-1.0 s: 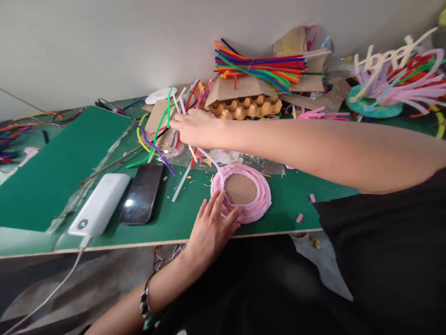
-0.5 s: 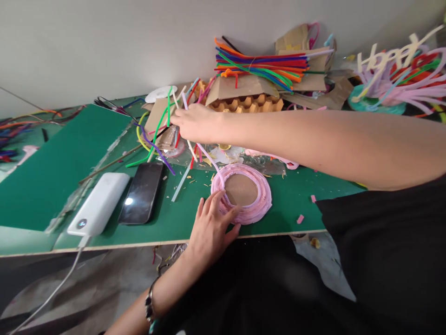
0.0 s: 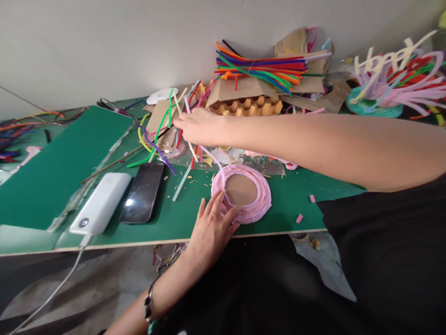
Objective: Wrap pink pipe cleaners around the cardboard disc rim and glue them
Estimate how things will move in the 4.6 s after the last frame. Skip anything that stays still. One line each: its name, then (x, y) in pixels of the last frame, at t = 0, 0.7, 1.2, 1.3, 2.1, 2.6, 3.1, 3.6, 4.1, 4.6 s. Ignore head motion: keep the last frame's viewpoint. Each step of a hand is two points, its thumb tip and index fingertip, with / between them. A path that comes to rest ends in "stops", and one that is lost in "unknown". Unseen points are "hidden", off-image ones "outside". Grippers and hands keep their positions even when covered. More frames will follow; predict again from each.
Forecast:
pink hot glue gun: (272, 157) (272, 157) (272, 157) (272, 157) (272, 157) (272, 157) (275, 150) (289, 139) (254, 160) (253, 158)
light pink pipe cleaner: (207, 152) (207, 152) (207, 152) (207, 152) (207, 152) (207, 152) (239, 141) (185, 120) (195, 119) (190, 119)
left hand: (231, 223)/(237, 210) (231, 221)/(239, 209) (230, 221)/(238, 209) (231, 220)/(237, 209) (233, 218)/(237, 206) (224, 204)/(223, 186) (228, 174)/(228, 170) (219, 173)/(221, 174) stops
right hand: (190, 132)/(194, 141) (190, 135)/(187, 141) (256, 221)/(249, 209) (253, 221)/(247, 209) (249, 218)/(245, 210) (284, 181)/(282, 171) (280, 161)/(279, 151) (277, 161)/(292, 150) (260, 170)/(264, 163) (264, 166)/(263, 159)

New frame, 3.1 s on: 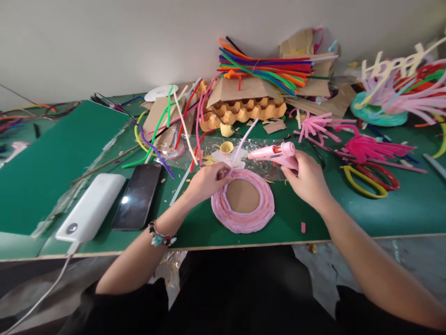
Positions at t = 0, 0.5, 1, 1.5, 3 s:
pink hot glue gun: (279, 154) (295, 145) (256, 165) (256, 163) (261, 160)
light pink pipe cleaner: (241, 144) (185, 120) (196, 120) (190, 121) (195, 123)
left hand: (229, 178)/(228, 174) (220, 178)/(222, 178) stops
right hand: (283, 166)/(283, 156) (281, 167)/(297, 156) (262, 176)/(267, 168) (266, 172)/(266, 164) (269, 170)/(272, 161)

